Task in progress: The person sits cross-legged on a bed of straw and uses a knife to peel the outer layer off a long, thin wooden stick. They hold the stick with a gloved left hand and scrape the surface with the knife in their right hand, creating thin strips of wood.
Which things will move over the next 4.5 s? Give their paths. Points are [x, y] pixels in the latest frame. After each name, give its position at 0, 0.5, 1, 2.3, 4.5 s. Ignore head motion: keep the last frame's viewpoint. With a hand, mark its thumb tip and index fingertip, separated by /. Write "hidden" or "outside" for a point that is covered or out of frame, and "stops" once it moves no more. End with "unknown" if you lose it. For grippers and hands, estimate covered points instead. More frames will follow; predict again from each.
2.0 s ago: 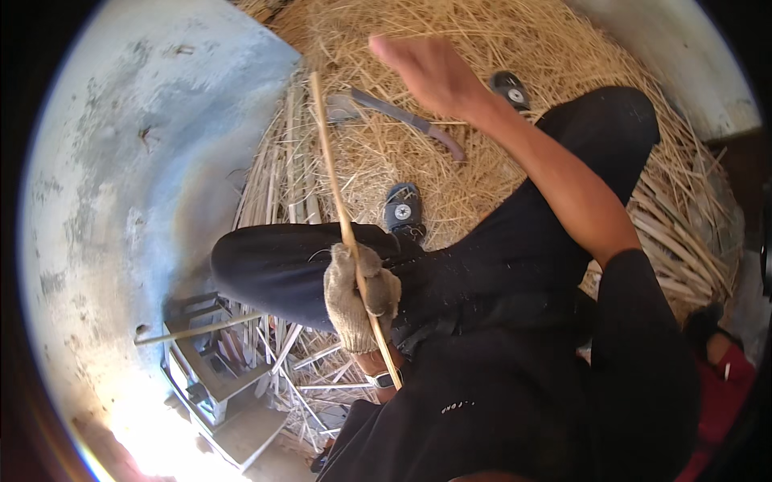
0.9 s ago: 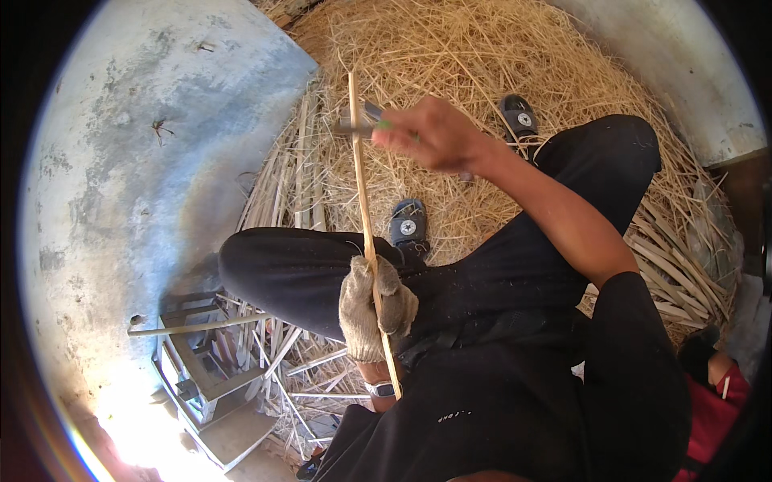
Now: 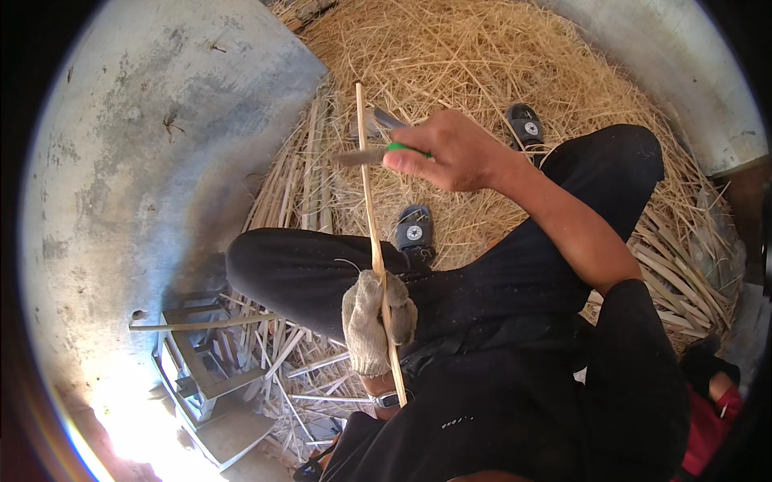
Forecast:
long thin wooden stick: [373, 229] [419, 233] [369, 225] [336, 214] hidden
green utility knife: [398, 151] [444, 39] [413, 108] [424, 104] [423, 84]
left hand: [361, 274]/[394, 297] [405, 296]/[431, 325] [385, 275]/[400, 287] [332, 260]/[371, 274] unknown
right hand: [388, 164]/[413, 162] [438, 49]/[452, 81] [400, 110]/[422, 129] [400, 132]/[421, 109] [396, 87]/[399, 117]

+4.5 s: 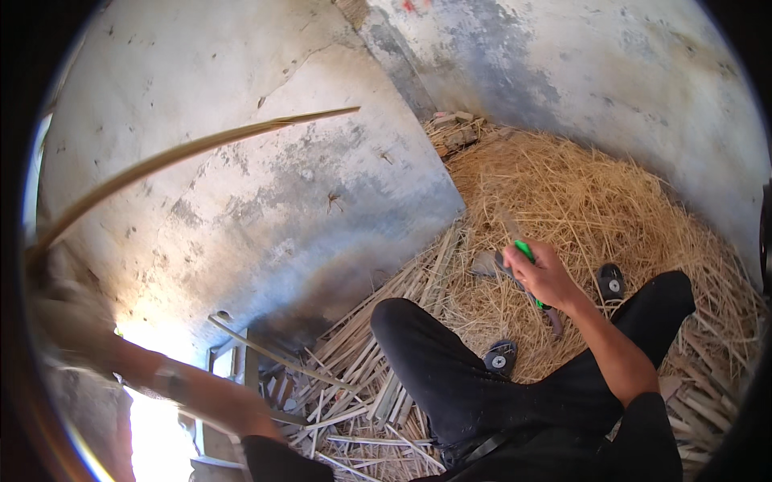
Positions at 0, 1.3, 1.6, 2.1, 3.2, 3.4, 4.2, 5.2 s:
long thin wooden stick: [181, 152] [507, 249] [476, 228] [463, 252] [476, 292] [481, 290] [478, 282] [474, 278]
green utility knife: [523, 249] [525, 258] [497, 291] [493, 307] [506, 331] [509, 327] [505, 341] [497, 318]
left hand: [80, 224]/[87, 216] [509, 357]/[513, 359] [488, 346]/[500, 343] [490, 341]/[499, 346] [491, 353]/[501, 358] [497, 356]/[502, 352] [472, 352]/[489, 358] [463, 344]/[470, 364]
right hand: [508, 249]/[507, 267] [499, 269]/[499, 276] [494, 297]/[498, 302] [475, 321]/[488, 320] [509, 335]/[514, 329] [510, 331]/[517, 325] [500, 349]/[510, 339] [486, 332]/[509, 321]

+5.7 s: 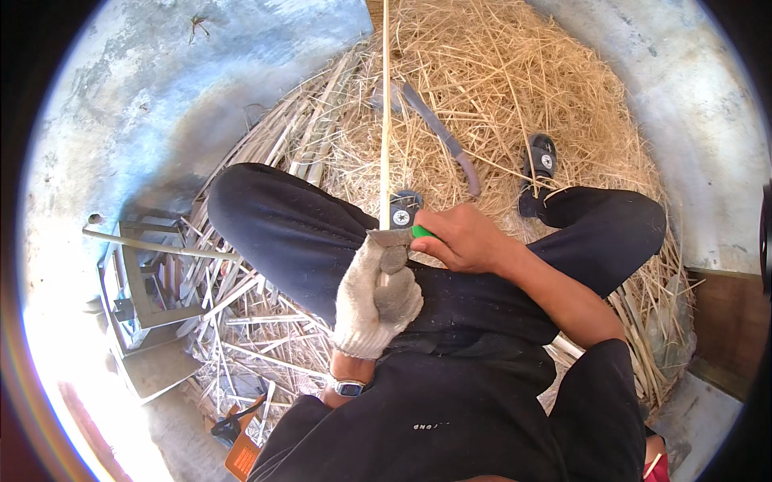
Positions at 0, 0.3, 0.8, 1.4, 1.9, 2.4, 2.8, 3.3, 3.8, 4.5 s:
long thin wooden stick: [386, 127] [412, 133] [448, 98] [456, 69] [399, 55] [440, 86] [439, 116] [425, 168] [453, 143] [432, 137]
green utility knife: [420, 233] [430, 201] [449, 176] [474, 144] [467, 154] [469, 190] [428, 226] [422, 246] [428, 214] [381, 220]
left hand: [371, 236]/[395, 255] [398, 238]/[418, 267] [430, 210]/[428, 206] [425, 121]/[423, 137] [398, 84]/[392, 105] [391, 184]/[406, 217] [374, 252]/[408, 264] [370, 283]/[408, 303] [428, 322]/[396, 296] [409, 288]/[366, 258]
right hand: [412, 240]/[426, 229] [414, 215]/[441, 200] [456, 158]/[460, 182] [470, 152]/[470, 174] [458, 167]/[460, 171] [458, 204]/[465, 190] [427, 249]/[440, 223] [414, 246]/[415, 208] [423, 214]/[429, 175] [412, 242]/[428, 220]

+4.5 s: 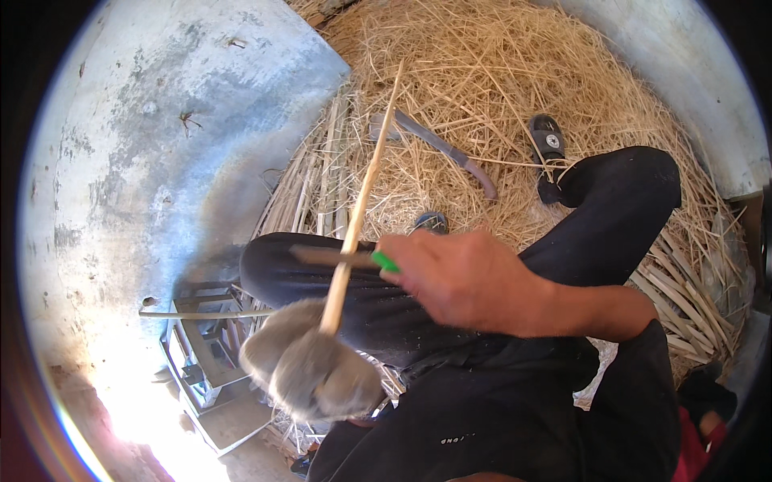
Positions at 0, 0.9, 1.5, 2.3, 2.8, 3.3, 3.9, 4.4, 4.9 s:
long thin wooden stick: [363, 199] [371, 178] [388, 157] [387, 153] [365, 163] [305, 120] [260, 113] [234, 53] [255, 36]
green utility knife: [382, 260] [354, 261] [366, 183] [369, 173] [362, 197] [437, 174] [468, 228] stops
machete with wooden handle: [451, 151] [451, 151] [451, 151] [451, 151] [451, 151] [451, 151] [439, 152] [448, 60] [307, 57]
left hand: [370, 329]/[336, 311] [356, 324]/[327, 285] [317, 256]/[307, 228] [311, 236]/[306, 208] [302, 262]/[300, 238] [175, 173]/[202, 153] [156, 200]/[173, 177] [146, 36]/[149, 35] [162, 27]/[167, 20]
right hand: [390, 283]/[402, 260] [385, 278]/[383, 260] [389, 197]/[388, 187] [370, 192]/[375, 183] [375, 202]/[382, 190] [431, 182]/[441, 181] [477, 191]/[484, 177] [481, 83]/[498, 93] [371, 176]/[393, 168]

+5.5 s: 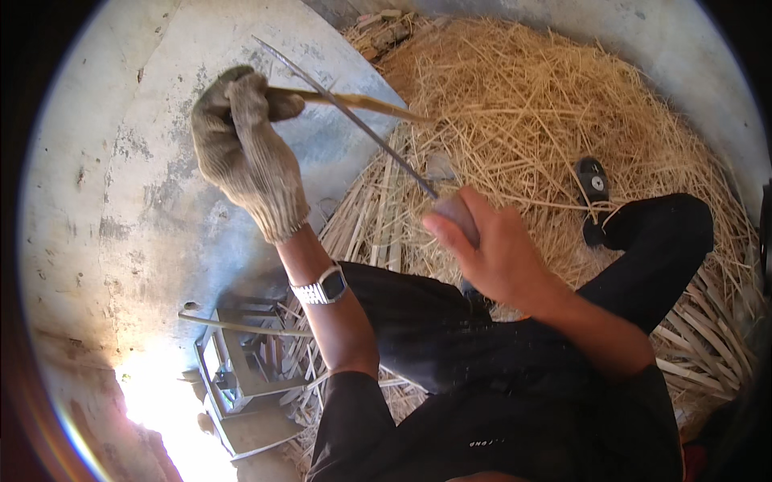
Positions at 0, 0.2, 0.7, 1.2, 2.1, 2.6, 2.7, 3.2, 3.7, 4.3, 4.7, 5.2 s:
long thin wooden stick: [344, 100] [325, 106] [332, 107] [338, 106] [380, 118] [376, 115] [375, 117] [374, 110] [363, 103] [343, 99] stops
machete with wooden handle: [386, 147] [392, 145] [392, 160] [434, 164] [603, 213] [541, 205] [485, 187] [507, 195] [539, 185] [490, 142] [389, 168] [371, 177]
left hand: [246, 74]/[245, 70] [241, 88]/[241, 82] [236, 86]/[236, 84] [238, 83]/[237, 84] [270, 123]/[270, 106] [270, 112]/[270, 99] [269, 114]/[272, 100] [264, 92]/[266, 80] [266, 73]/[265, 70] [246, 82]/[253, 71] [261, 76]/[268, 68] [258, 75]/[265, 70]
right hand: [433, 216]/[452, 224] [456, 196]/[452, 241] [437, 200]/[442, 242] [439, 219]/[439, 227] [456, 245]/[460, 250] [447, 249]/[456, 243] [449, 229]/[453, 236] [436, 248]/[454, 236] [454, 225]/[468, 224] [509, 183]/[510, 212] [440, 237]/[457, 230] [432, 230]/[453, 226]

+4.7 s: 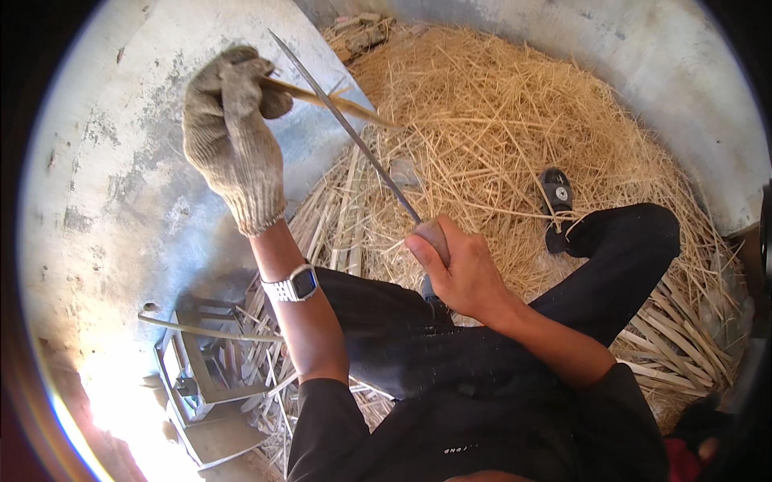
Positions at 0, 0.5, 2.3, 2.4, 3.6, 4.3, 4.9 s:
long thin wooden stick: [326, 101] [319, 101] [310, 114] [311, 115] [312, 105] [313, 94] [308, 107]
machete with wooden handle: [376, 166] [373, 162] [364, 171] [364, 166] [435, 110] [407, 151] [435, 187]
left hand: [244, 63]/[251, 56] [240, 62]/[247, 58] [209, 75]/[233, 74] [209, 77]/[233, 76] [236, 47]/[260, 48] [236, 41]/[271, 46] [211, 62]/[234, 62]
right hand: [408, 243]/[424, 237] [401, 236]/[421, 232] [395, 240]/[420, 228] [396, 234]/[421, 224] [455, 163]/[446, 207] [467, 173]/[449, 231] [443, 214]/[459, 231]

